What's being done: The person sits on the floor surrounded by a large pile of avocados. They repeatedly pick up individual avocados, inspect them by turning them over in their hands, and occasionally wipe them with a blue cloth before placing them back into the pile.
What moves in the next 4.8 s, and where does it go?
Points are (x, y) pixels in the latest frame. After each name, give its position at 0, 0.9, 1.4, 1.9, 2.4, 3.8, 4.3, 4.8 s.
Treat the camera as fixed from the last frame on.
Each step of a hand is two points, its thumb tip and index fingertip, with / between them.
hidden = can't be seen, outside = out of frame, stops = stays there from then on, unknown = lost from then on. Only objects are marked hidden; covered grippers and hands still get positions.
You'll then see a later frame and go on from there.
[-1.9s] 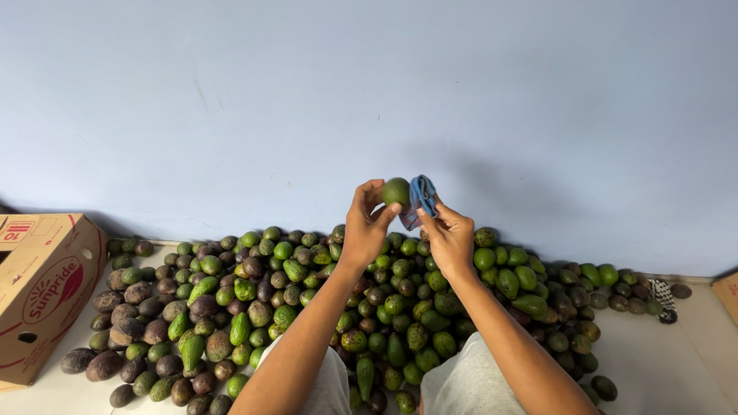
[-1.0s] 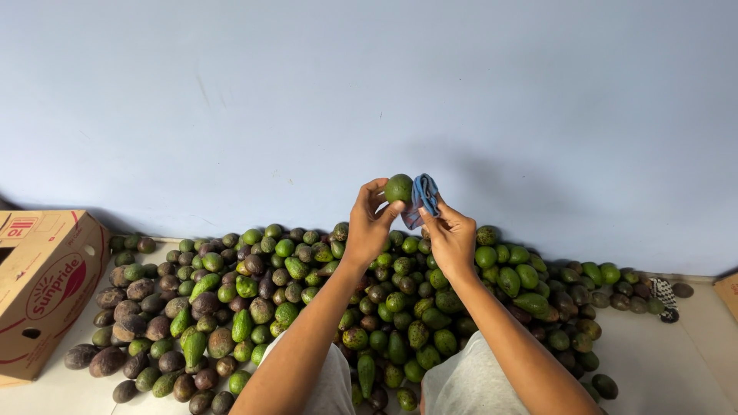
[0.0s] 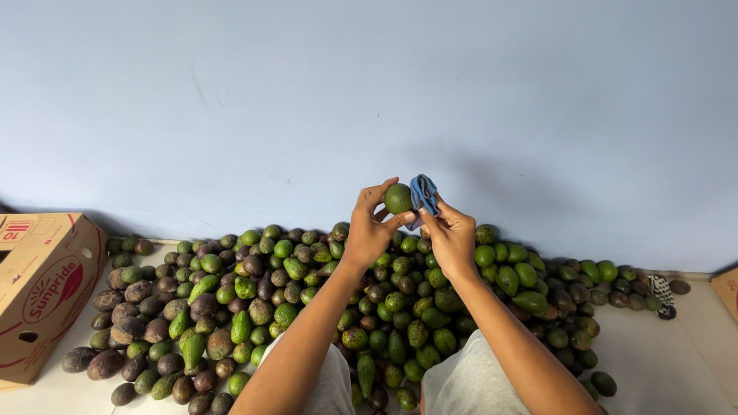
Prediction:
round green avocado: (399, 198) (398, 194) (392, 196) (405, 204) (384, 207) (391, 191) (404, 201) (401, 206)
blue cloth: (423, 197) (424, 193) (418, 201) (415, 185) (393, 201) (453, 288) stops
left hand: (415, 215)/(396, 181) (413, 210)/(389, 180) (410, 206)/(384, 180) (409, 212)/(399, 188) (392, 197)/(387, 188) (378, 189)/(381, 179) (403, 209)/(396, 185) (408, 216)/(396, 192)
right hand: (425, 210)/(427, 195) (423, 208)/(427, 191) (421, 214)/(425, 195) (424, 196)/(413, 177) (410, 185)/(382, 193) (411, 201)/(406, 168) (408, 219)/(414, 186) (408, 220)/(405, 188)

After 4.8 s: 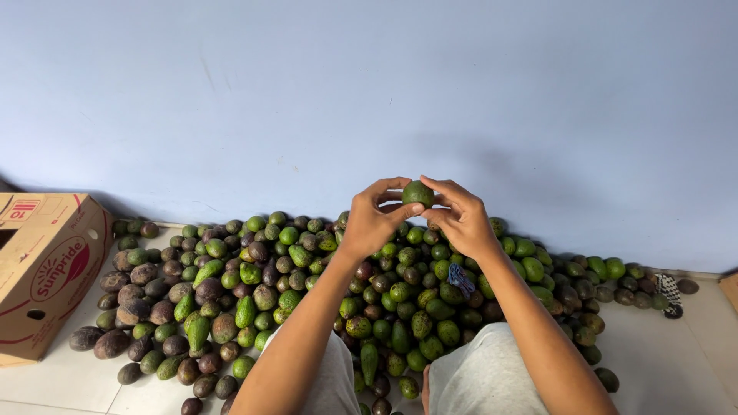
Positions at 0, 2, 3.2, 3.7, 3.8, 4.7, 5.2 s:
glossy green avocado: hidden hidden hidden hidden hidden (349, 249) (363, 227)
right hand: (424, 210)/(422, 177) (428, 218)/(416, 218) (355, 255)/(363, 245) (346, 259)/(362, 235) (347, 259)/(360, 237) (339, 250)/(350, 246) (361, 216)/(355, 223)

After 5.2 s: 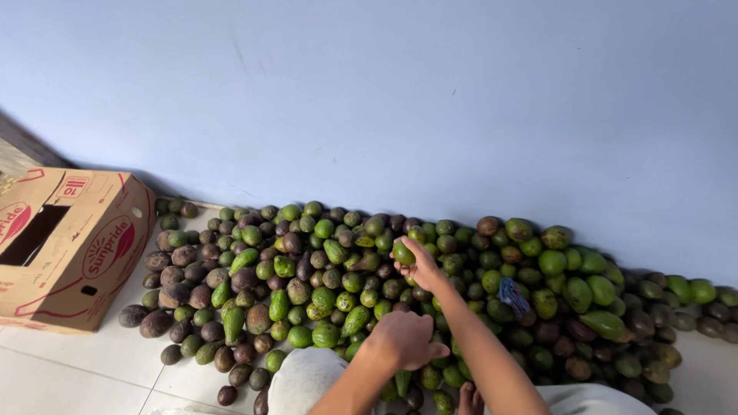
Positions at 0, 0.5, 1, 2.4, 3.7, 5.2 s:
glossy green avocado: (404, 251) (493, 211) (486, 239) (490, 240) (486, 237) (495, 242)
left hand: (448, 351)/(418, 348) (468, 294)/(460, 282) (487, 254)/(480, 219) (484, 249)/(472, 216) (501, 267)/(474, 220) (501, 268)/(479, 222)
right hand: (402, 239)/(395, 245) (484, 200)/(476, 198) (505, 243)/(486, 215) (502, 253)/(498, 211) (497, 257)/(506, 214) (501, 260)/(512, 214)

